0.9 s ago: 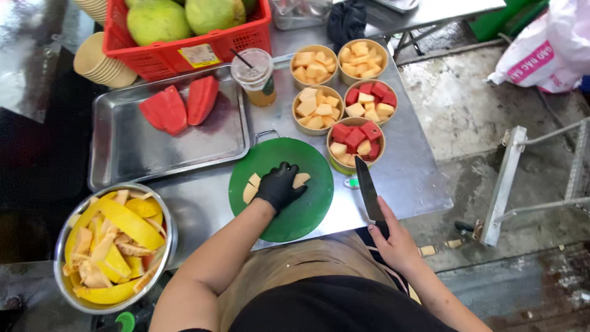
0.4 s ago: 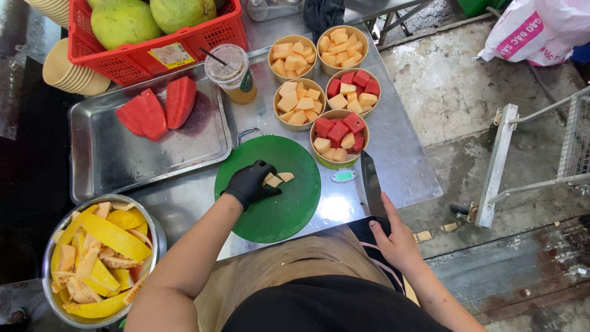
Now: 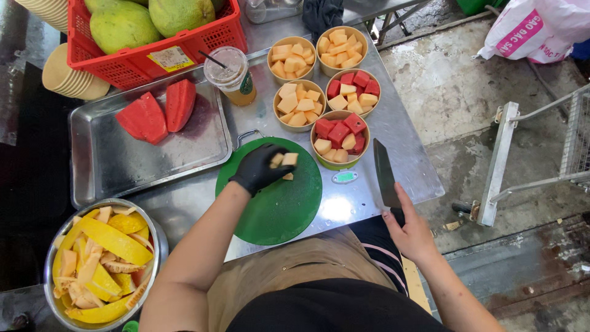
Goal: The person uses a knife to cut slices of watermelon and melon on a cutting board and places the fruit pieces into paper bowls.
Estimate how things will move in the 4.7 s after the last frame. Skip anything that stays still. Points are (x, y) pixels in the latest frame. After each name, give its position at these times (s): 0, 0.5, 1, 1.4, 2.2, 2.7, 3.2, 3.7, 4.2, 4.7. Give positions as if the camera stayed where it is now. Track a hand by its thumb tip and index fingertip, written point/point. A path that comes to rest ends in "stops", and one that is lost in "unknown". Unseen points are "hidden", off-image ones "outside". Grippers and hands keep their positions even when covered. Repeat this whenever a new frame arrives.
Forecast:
black-handled kitchen knife: (388, 184) (394, 189) (386, 188) (390, 189) (333, 186) (315, 184) (301, 186) (279, 203) (289, 207) (289, 207)
handful of melon chunks: (284, 160) (338, 141) hidden hidden hidden hidden hidden hidden hidden hidden
pair of melon chunks: (237, 193) (237, 193) (237, 193) (237, 193) (245, 180) (250, 172) (231, 161) (235, 155) (348, 153) hidden
left hand: (293, 171)/(288, 155) (349, 159)/(344, 126) (368, 157)/(381, 128) (362, 152)/(369, 137) (258, 206)/(230, 182) (256, 187)/(233, 161) (236, 168)/(225, 155) (244, 157)/(233, 142) (347, 166)/(352, 138) (338, 137)/(327, 114)
right hand: (384, 215)/(397, 183) (392, 220)/(407, 189) (385, 218)/(397, 186) (388, 215)/(401, 184) (338, 214)/(336, 188) (319, 208)/(307, 184) (311, 208)/(298, 187) (306, 234)/(296, 215) (365, 211)/(362, 198) (355, 148)/(352, 136)

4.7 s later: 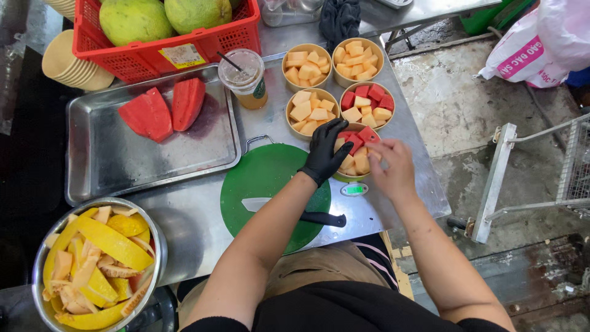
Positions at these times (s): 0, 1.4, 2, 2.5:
left hand: (350, 147)/(342, 123) (243, 208)/(241, 192) (252, 207)/(252, 192) (329, 168)/(324, 149)
right hand: (369, 160)/(368, 147) (343, 138)/(335, 130) (330, 130)/(339, 114) (363, 114)/(371, 103)

